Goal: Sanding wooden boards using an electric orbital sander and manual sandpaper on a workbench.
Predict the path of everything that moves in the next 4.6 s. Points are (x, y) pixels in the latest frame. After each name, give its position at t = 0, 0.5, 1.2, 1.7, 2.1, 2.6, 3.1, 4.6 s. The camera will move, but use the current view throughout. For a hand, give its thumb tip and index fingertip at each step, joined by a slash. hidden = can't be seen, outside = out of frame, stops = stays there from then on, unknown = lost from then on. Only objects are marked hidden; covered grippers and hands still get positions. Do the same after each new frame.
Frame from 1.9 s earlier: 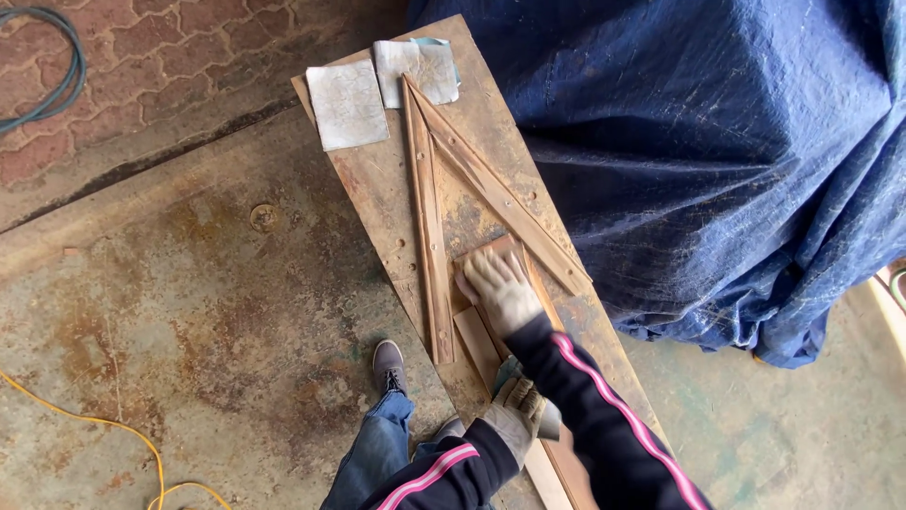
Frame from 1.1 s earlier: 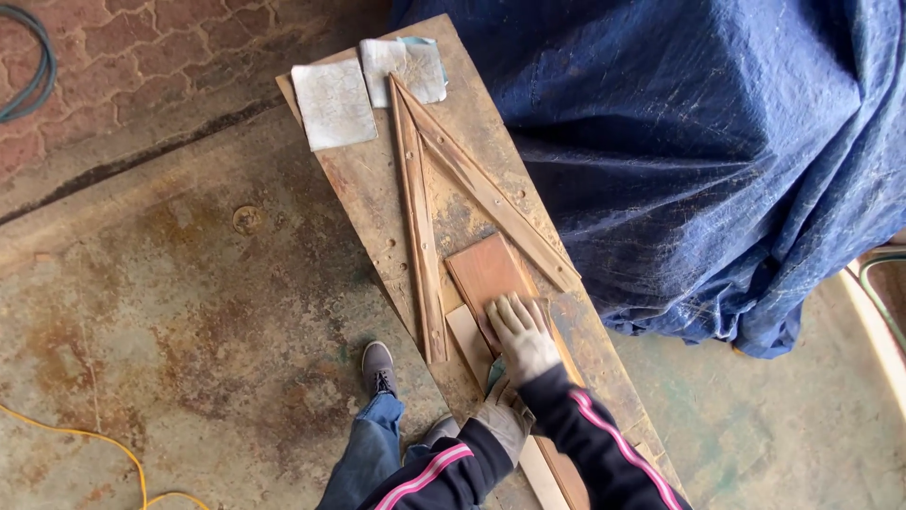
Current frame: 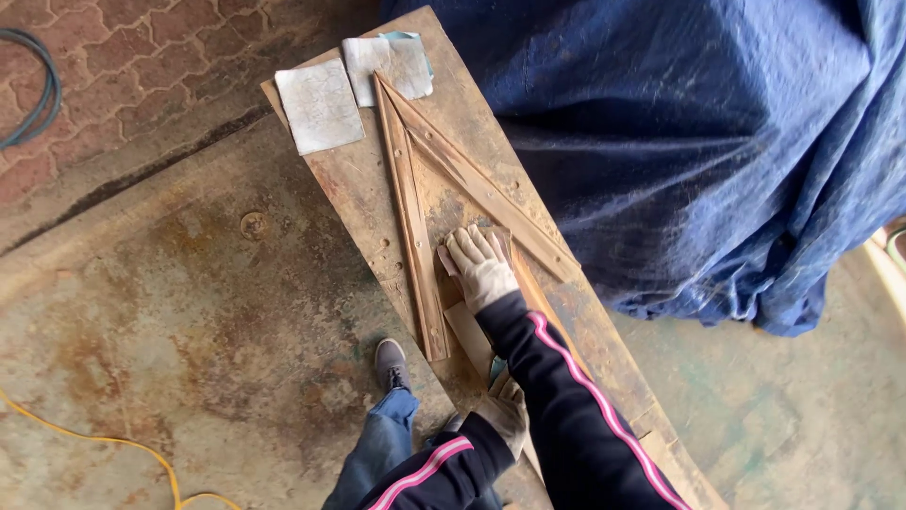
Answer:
brown sandpaper block: (473, 249) (590, 424) (588, 433) (595, 473) (491, 289) (544, 338) (659, 507) (536, 371)
folded blue and white cloth: (497, 368) (459, 246) (469, 243) (485, 252) (495, 250) (465, 246) (501, 305) (474, 267)
left hand: (521, 425)/(525, 396) (468, 282)/(469, 243) (476, 275)/(478, 250) (486, 273)/(474, 264) (481, 261)/(474, 258) (460, 291)/(474, 253) (514, 351)/(520, 302) (502, 287)/(489, 258)
right hand: (463, 272)/(452, 240) (568, 429)/(576, 404) (559, 433)/(570, 401) (569, 471)/(582, 441) (459, 302)/(468, 270) (518, 344)/(542, 313) (630, 496)/(648, 480) (529, 398)/(518, 366)

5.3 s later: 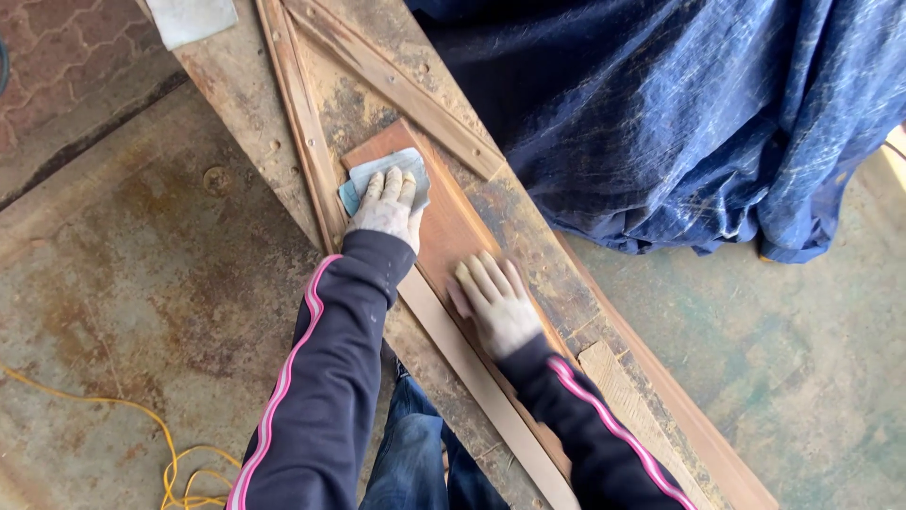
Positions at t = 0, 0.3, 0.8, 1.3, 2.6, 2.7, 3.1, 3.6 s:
brown sandpaper block: (481, 285) (496, 281) (578, 399) (621, 501) (420, 237) (395, 203) (262, 73) (231, 40)
folded blue and white cloth: (385, 180) (392, 185) (411, 206) (423, 272) (193, 311) (201, 287) (95, 40) outside
left hand: (423, 204)/(408, 172) (427, 212)/(411, 179) (452, 245)/(432, 197) (450, 308)/(442, 271) (181, 305)/(208, 300) (187, 278)/(212, 281) (104, 76)/(94, 51) (243, 57)/outside
right hand: (465, 300)/(460, 263) (485, 299)/(482, 266) (552, 407)/(557, 380) (580, 493)/(597, 468) (402, 240)/(411, 217) (381, 213)/(388, 184) (260, 113)/(240, 78) (239, 183)/(243, 125)

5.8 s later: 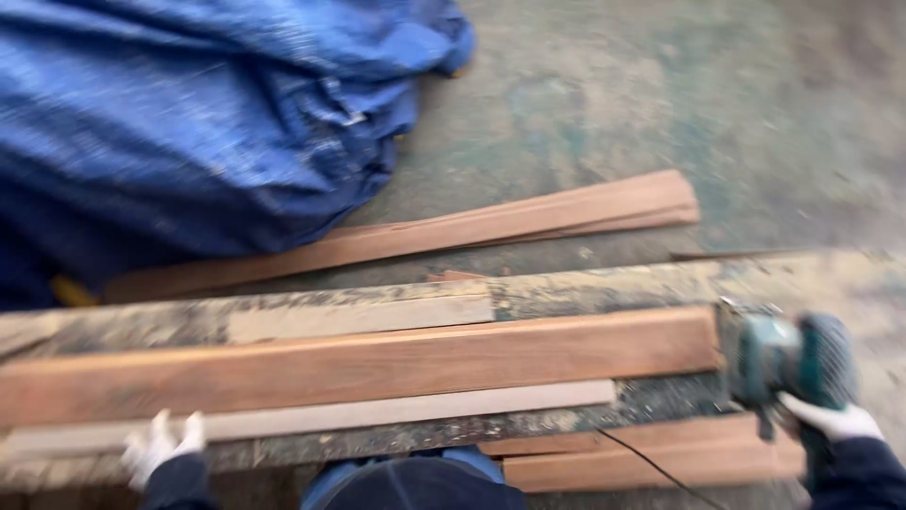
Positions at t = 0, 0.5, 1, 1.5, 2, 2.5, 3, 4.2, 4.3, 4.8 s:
green electric orbital sander: (786, 363) (611, 382) (402, 406) (147, 434) (82, 447) (61, 451) (45, 454) outside outside outside
left hand: (206, 424)/(169, 410) (191, 462)/(155, 468) outside outside (37, 418)/(62, 412) (9, 432)/(46, 427) outside/(13, 412) outside outside outside

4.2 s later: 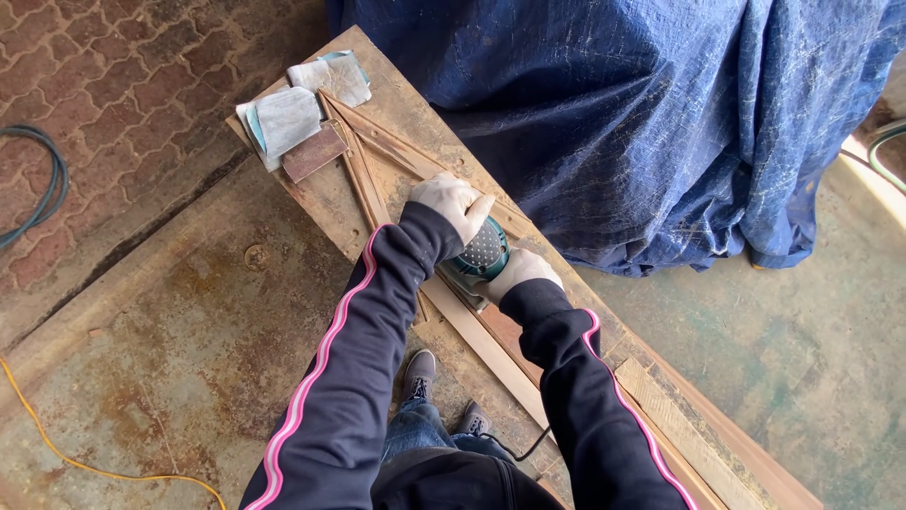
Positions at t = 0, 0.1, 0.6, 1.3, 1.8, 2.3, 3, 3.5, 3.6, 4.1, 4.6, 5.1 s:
green electric orbital sander: (476, 251) (475, 250) (470, 265) (541, 306) (592, 346) (643, 399) (687, 473) (674, 455) (666, 441) (619, 365) (553, 293) (593, 326)
left hand: (491, 196)/(473, 206) (491, 195)/(474, 205) (484, 212)/(470, 218) (561, 255)/(540, 260) (618, 301)/(592, 303) (678, 366)/(648, 359) (738, 463)/(703, 449) (719, 440)/(688, 426) (713, 425)/(683, 412) (652, 330)/(623, 326) (575, 244)/(553, 247) (623, 281)/(596, 284)
right hand: (475, 291)/(499, 278) (475, 291)/(500, 280) (470, 304)/(494, 287) (533, 339)/(562, 329) (584, 381)/(604, 367) (631, 432)/(651, 419) (677, 508)/(697, 498) (662, 486)/(681, 476) (656, 474)/(676, 466) (612, 402)/(630, 390) (552, 331)/(569, 316) (587, 364)/(606, 352)

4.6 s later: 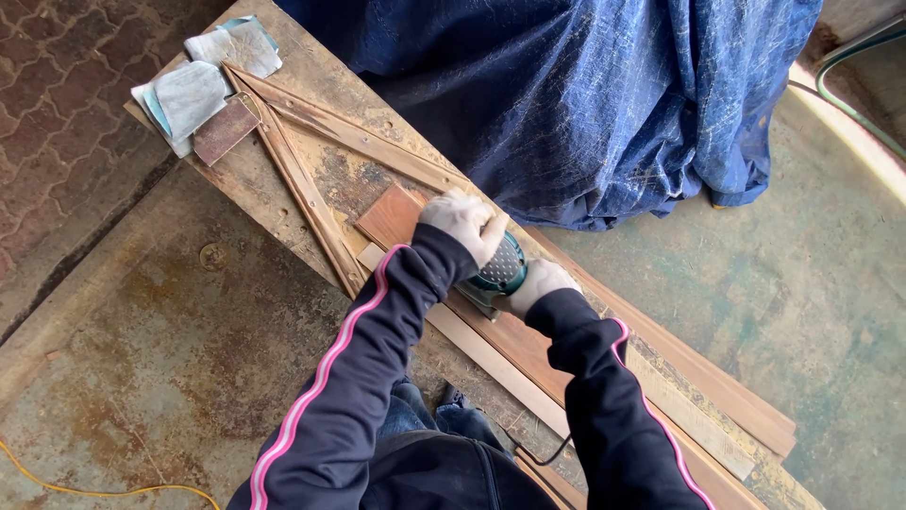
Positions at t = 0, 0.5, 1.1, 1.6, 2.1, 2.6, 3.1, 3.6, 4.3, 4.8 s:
green electric orbital sander: (493, 268) (537, 298) (548, 299) (452, 221) (581, 319) (614, 358) (484, 252) (450, 239) (620, 386) (702, 458)
left hand: (505, 216)/(487, 221) (556, 248)/(534, 254) (570, 255)/(547, 263) (462, 164)/(447, 174) (607, 276)/(582, 282) (645, 323)/(620, 320) (494, 196)/(476, 207) (454, 184)/(442, 190) (644, 352)/(619, 350) (734, 440)/(701, 430)
right hand: (496, 306)/(515, 290) (537, 336)/(557, 322) (545, 338)/(575, 329) (449, 256)/(484, 247) (573, 354)/(602, 349) (608, 391)/(631, 390) (478, 285)/(511, 275) (449, 276)/(478, 262) (612, 411)/(633, 395) (691, 485)/(709, 471)

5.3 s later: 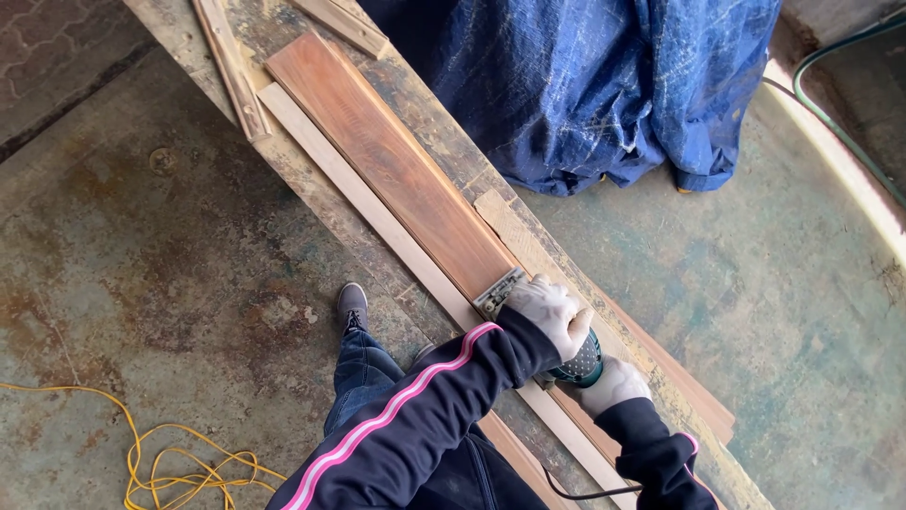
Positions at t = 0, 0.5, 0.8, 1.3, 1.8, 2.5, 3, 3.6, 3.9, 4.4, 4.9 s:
green electric orbital sander: (565, 350) (510, 303) (470, 264) (409, 206) (342, 127) (294, 66) (348, 128) (463, 214) (513, 268) (514, 291) (430, 217)
left hand: (589, 314)/(568, 310) (524, 255)/(507, 261) (479, 211)/(466, 215) (411, 143)/(401, 155) (336, 54)/(332, 69) outside/(285, 10) (343, 56)/(337, 76) (475, 151)/(460, 162) (535, 211)/(516, 219) (537, 240)/(518, 246) (436, 155)/(423, 168)
right hand: (557, 385)/(588, 378) (503, 335)/(534, 327) (466, 297)/(500, 289) (412, 243)/(443, 236) (340, 166)/(379, 159) (294, 109)/(333, 101) (349, 170)/(383, 163) (456, 251)/(482, 246) (503, 300)/(528, 301) (503, 326)/(533, 328) (421, 253)/(457, 252)

